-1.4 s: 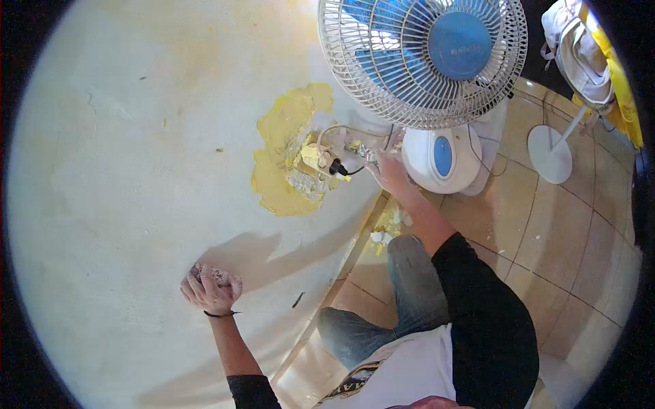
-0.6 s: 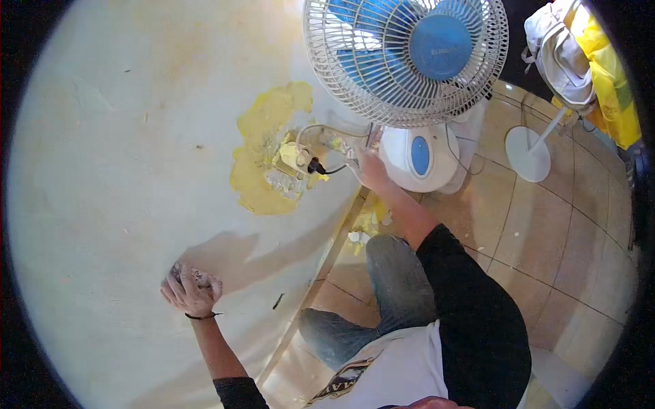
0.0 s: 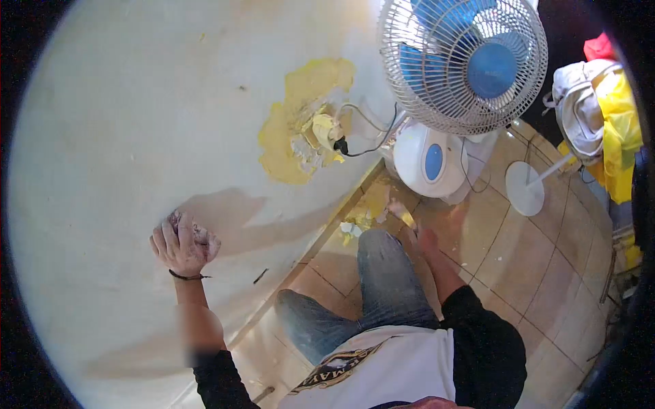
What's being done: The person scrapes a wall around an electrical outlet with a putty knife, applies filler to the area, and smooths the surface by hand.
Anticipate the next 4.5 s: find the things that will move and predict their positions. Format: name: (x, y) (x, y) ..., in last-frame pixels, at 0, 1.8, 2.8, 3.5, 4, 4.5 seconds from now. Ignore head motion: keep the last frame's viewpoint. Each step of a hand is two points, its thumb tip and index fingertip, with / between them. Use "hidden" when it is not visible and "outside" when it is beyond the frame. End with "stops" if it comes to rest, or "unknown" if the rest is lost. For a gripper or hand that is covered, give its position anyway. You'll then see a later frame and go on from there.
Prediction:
metal putty knife: (406, 218) (386, 224) (316, 24) (328, 21) (335, 19) (338, 16)
right hand: (409, 231)/(416, 225) (394, 250)/(399, 244) (325, 57)/(329, 56) (335, 80)/(340, 81) (342, 53)/(347, 53) (343, 33)/(348, 33)

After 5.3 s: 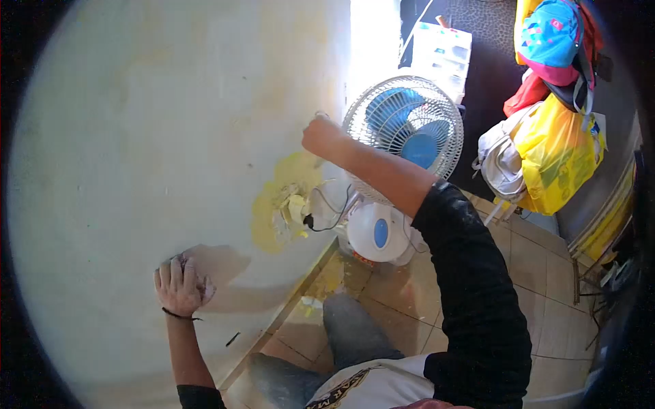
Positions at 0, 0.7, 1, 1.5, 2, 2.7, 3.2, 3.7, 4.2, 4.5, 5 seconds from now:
metal putty knife: (320, 115) (365, 194) hidden hidden hidden (348, 225) (340, 239) (335, 220) (333, 217) (332, 215) (339, 216)
right hand: (318, 144)/(319, 144) (385, 212)/(383, 198) (365, 130)/(361, 125) (320, 157)/(319, 157) (310, 167)/(310, 166) (361, 237)/(366, 232) (338, 253)/(345, 246) (330, 236)/(336, 228) (332, 247)/(333, 243) (337, 231)/(338, 211) (340, 226)/(343, 210)

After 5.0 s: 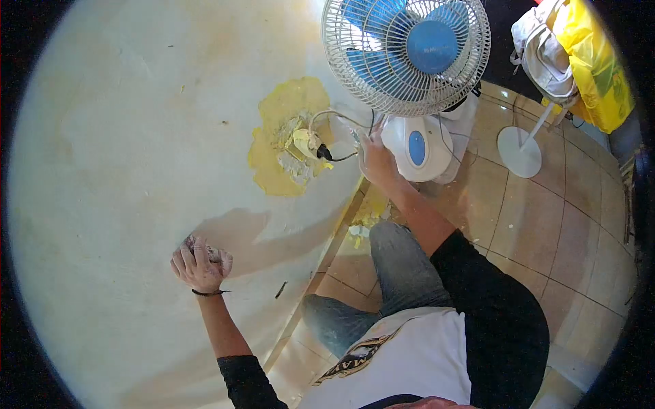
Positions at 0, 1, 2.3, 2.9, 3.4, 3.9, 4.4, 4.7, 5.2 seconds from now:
metal putty knife: (357, 140) (362, 148) (341, 193) (328, 217) (334, 201) (329, 184) (327, 183) (330, 183) (314, 178)
right hand: (362, 152)/(361, 132) (364, 161)/(362, 141) (344, 202)/(341, 186) (336, 229)/(330, 211) (351, 218)/(348, 201) (339, 193)/(338, 180) (335, 189)/(335, 175) (342, 196)/(341, 182) (325, 191)/(323, 175)

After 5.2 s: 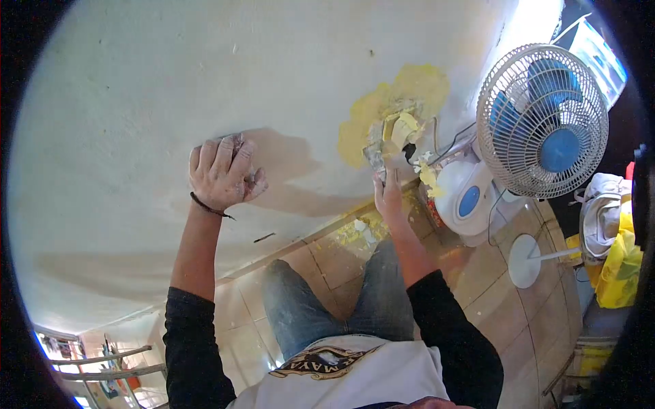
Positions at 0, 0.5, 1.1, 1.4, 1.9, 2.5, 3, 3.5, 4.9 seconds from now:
metal putty knife: (377, 162) (378, 150) (385, 112) (386, 103) (374, 111) (384, 114) (377, 124) (374, 134) (369, 214)
right hand: (378, 181)/(387, 166) (379, 175)/(389, 160) (388, 109)/(402, 96) (392, 105)/(403, 93) (387, 102)/(399, 87) (389, 111)/(400, 101) (391, 111)/(404, 98) (382, 135)/(390, 123) (366, 231)/(376, 215)

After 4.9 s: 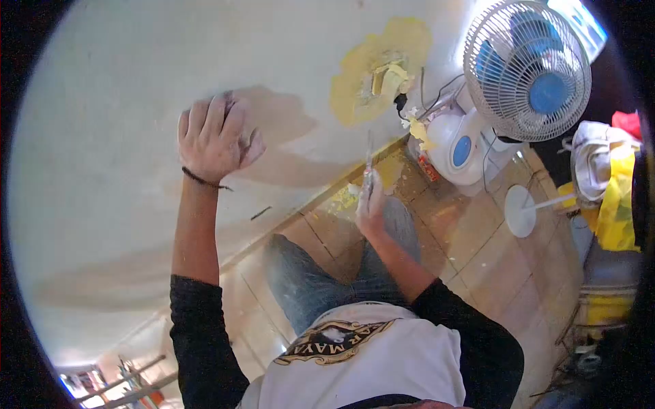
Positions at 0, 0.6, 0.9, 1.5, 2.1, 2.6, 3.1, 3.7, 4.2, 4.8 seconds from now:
metal putty knife: (368, 169) (346, 136) (355, 121) (348, 132) (400, 149) (425, 152) (395, 148) (394, 93) (396, 96) (396, 103)
left hand: (253, 126)/(242, 104) (262, 129)/(247, 101) (262, 128)/(244, 103) (262, 125)/(247, 99) (267, 128)/(245, 99) (258, 121)/(247, 97) (267, 128)/(247, 99) (262, 124)/(245, 103) (257, 126)/(240, 103) (257, 127)/(242, 100)
right hand: (367, 187)/(375, 170) (335, 166)/(350, 147) (337, 153)/(359, 134) (345, 162)/(357, 139) (404, 164)/(411, 150) (422, 156)/(416, 158) (394, 157)/(394, 154) (381, 117)/(398, 103) (386, 119)/(403, 103) (387, 126)/(400, 113)

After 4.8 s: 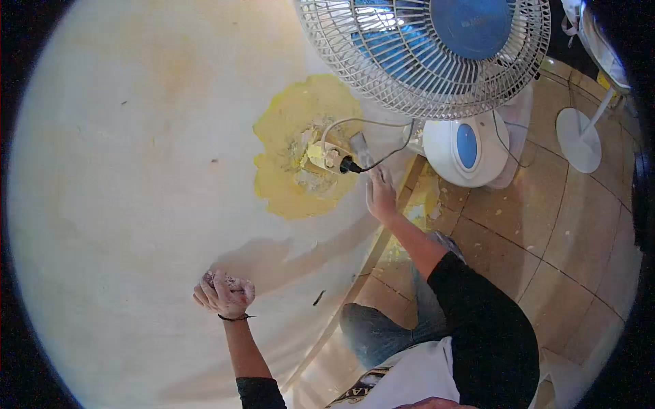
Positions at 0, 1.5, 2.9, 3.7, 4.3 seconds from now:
metal putty knife: (363, 153) (367, 137) (363, 135) (402, 178) (270, 122)
right hand: (370, 181)/(372, 161) (387, 152)/(386, 137) (383, 152)/(380, 136) (425, 192)/(420, 173) (276, 122)/(280, 117)

